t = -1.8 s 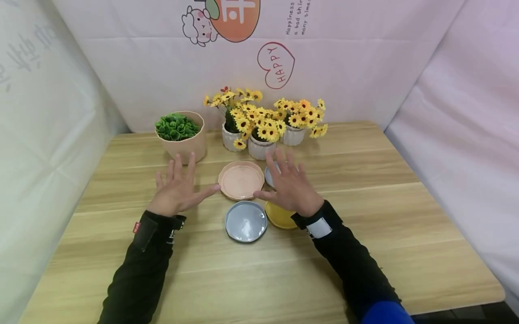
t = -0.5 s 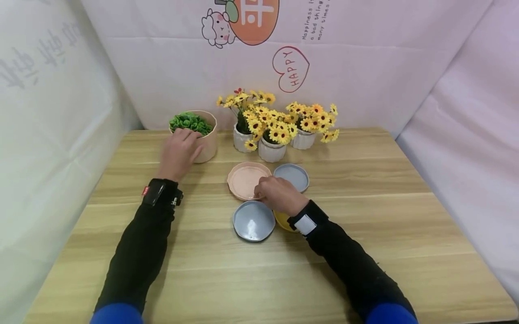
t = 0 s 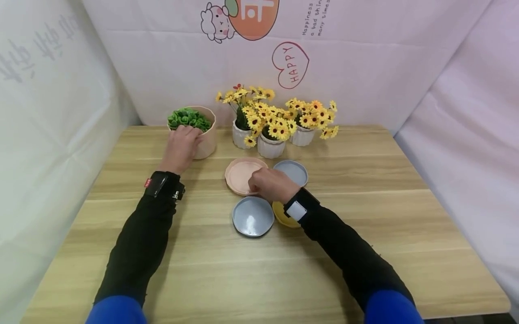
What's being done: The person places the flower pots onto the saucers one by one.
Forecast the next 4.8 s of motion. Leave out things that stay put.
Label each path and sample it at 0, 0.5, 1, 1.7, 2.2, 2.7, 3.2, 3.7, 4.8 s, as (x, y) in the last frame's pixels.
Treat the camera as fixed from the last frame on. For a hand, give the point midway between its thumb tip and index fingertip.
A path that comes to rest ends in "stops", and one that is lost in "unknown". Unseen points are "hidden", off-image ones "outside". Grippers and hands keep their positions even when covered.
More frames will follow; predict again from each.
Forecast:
pink pot with green plant: (194, 131) (190, 136) (186, 140) (183, 151) (185, 154) (190, 163) (199, 175) (205, 178) (252, 195)
pink saucer: (247, 176) (235, 175) (216, 187) (218, 212) (247, 214) (253, 214) (251, 212) (251, 211) (256, 220)
left hand: (208, 137) (204, 141) (200, 146) (196, 159) (196, 166) (199, 177) (203, 193) (207, 198) (248, 216)
right hand: (261, 192) (251, 186) (231, 201) (235, 230) (270, 231) (269, 218) (264, 216) (264, 215) (277, 192)

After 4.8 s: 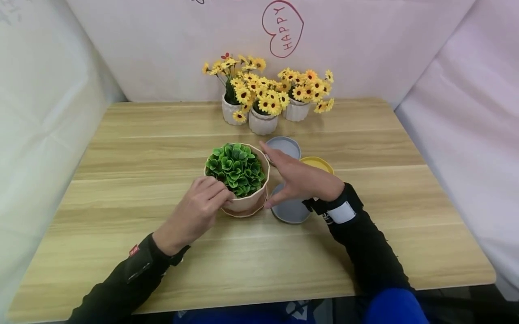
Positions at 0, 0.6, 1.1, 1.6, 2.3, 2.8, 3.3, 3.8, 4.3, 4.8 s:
pink pot with green plant: (238, 177) (236, 177) (222, 171) (196, 159) (168, 143) (155, 133) (144, 123) stops
pink saucer: (243, 202) (241, 206) (230, 201) (206, 188) (182, 170) (169, 158) (159, 148) (155, 144) stops
left hand: (235, 199) (234, 177) (220, 171) (193, 158) (164, 141) (149, 130) (139, 121) (132, 118) (118, 118) (169, 139)
right hand: (266, 174) (259, 175) (237, 168) (217, 154) (189, 138) (174, 127) (163, 119) (156, 115) (175, 119) (265, 158)

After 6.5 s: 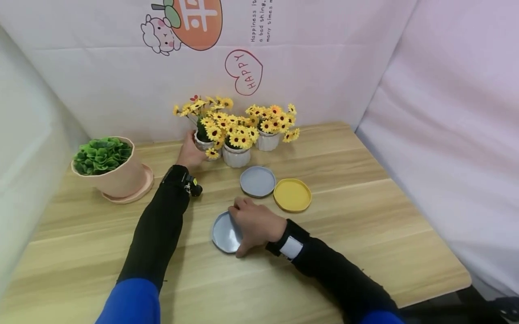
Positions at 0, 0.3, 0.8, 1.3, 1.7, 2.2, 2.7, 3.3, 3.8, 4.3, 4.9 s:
grey saucer: (233, 232) (230, 232) (229, 232) (229, 232) (229, 231) (229, 231) (229, 231) (228, 230) (229, 230) (227, 229) (220, 221)
white pot with yellow flowers: (204, 129) (205, 128) (205, 128) (201, 133) (198, 137) (195, 143) (189, 150) (183, 157) (181, 166) (182, 173) (183, 183)
left hand: (208, 141) (208, 139) (210, 139) (206, 143) (202, 146) (197, 150) (191, 157) (185, 165) (180, 173) (180, 180) (181, 189)
right hand: (238, 233) (234, 234) (235, 234) (234, 234) (234, 233) (234, 233) (234, 233) (233, 233) (234, 232) (232, 231) (225, 223)

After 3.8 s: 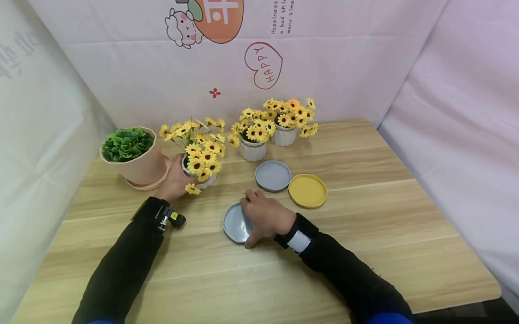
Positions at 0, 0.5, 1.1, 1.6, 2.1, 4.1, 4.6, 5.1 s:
grey saucer: (243, 222) (241, 221) (235, 213) (231, 209) (231, 209) hidden hidden (232, 218)
white pot with yellow flowers: (199, 157) (200, 164) (201, 174) (200, 176) (200, 175) (235, 190) stops
left hand: (197, 165) (198, 172) (198, 181) (198, 183) (198, 183) (237, 195) stops
right hand: (248, 225) (246, 223) (239, 215) (236, 212) (236, 212) unknown

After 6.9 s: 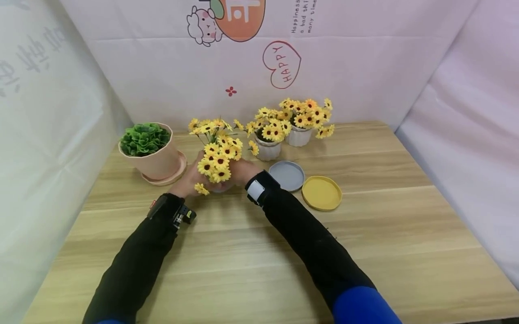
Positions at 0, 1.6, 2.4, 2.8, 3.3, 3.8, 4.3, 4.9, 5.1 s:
grey saucer: (221, 183) (212, 164) stops
grey saucer: (286, 176) (286, 176) (286, 176) (287, 176) (287, 177) (287, 177) (286, 177) (283, 183) (282, 186)
white pot with yellow flowers: (219, 157) (211, 140) stops
left hand: (222, 164) (216, 148) (222, 190) (246, 182) (262, 158) (263, 143) (278, 140) stops

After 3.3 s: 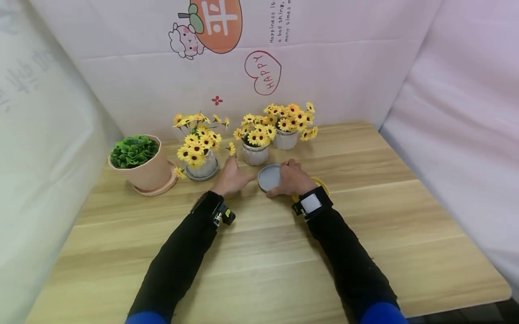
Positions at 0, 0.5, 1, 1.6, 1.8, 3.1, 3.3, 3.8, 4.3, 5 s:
grey saucer: (276, 179) (276, 179) (275, 179) (272, 185) (271, 188) (267, 214) stops
white pot with yellow flowers: (255, 142) (255, 142) (256, 142) (256, 142) (256, 141) (255, 143) (255, 144) (253, 150) (253, 156) (252, 168)
left hand: (250, 162) (251, 148) (265, 144) (265, 144) (264, 144) (260, 149) (258, 151) (259, 157) (264, 163) (264, 171)
right hand: (280, 183) (279, 184) (279, 184) (277, 189) (276, 192) (272, 217) stops

